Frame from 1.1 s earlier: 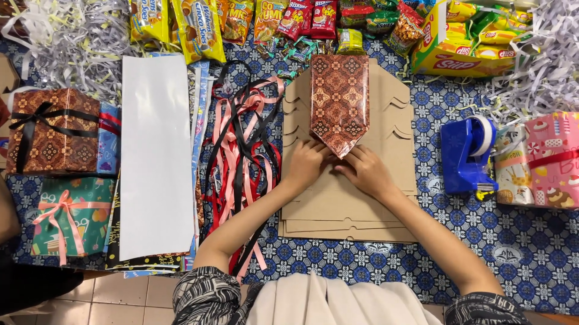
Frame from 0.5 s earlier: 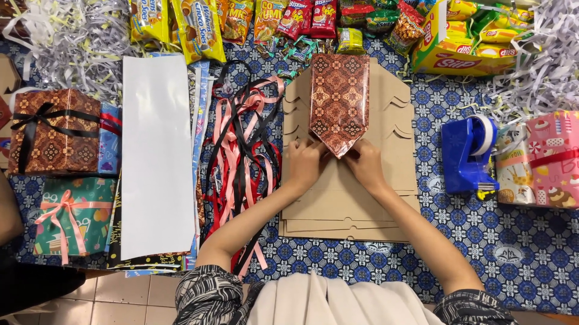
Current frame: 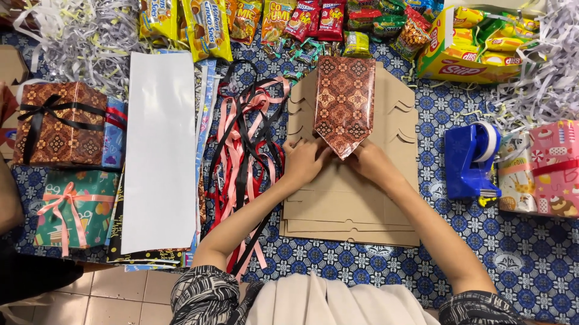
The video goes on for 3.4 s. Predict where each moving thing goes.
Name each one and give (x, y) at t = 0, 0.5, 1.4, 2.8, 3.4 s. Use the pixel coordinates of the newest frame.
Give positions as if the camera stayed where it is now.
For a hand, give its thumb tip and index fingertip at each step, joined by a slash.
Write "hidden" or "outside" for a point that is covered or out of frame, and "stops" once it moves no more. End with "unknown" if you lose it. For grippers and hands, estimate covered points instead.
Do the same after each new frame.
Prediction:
box wrapped in brown batik paper: (345, 104) (348, 105) (357, 118) stops
left hand: (330, 149)/(325, 144) (307, 141)/(298, 107) (346, 149)/(343, 114) (346, 148)/(328, 128) (343, 145)/(362, 143)
right hand: (347, 160)/(348, 150) (353, 154)/(360, 153) (374, 132)/(378, 133) (358, 144)/(359, 130) (371, 142)/(362, 146)

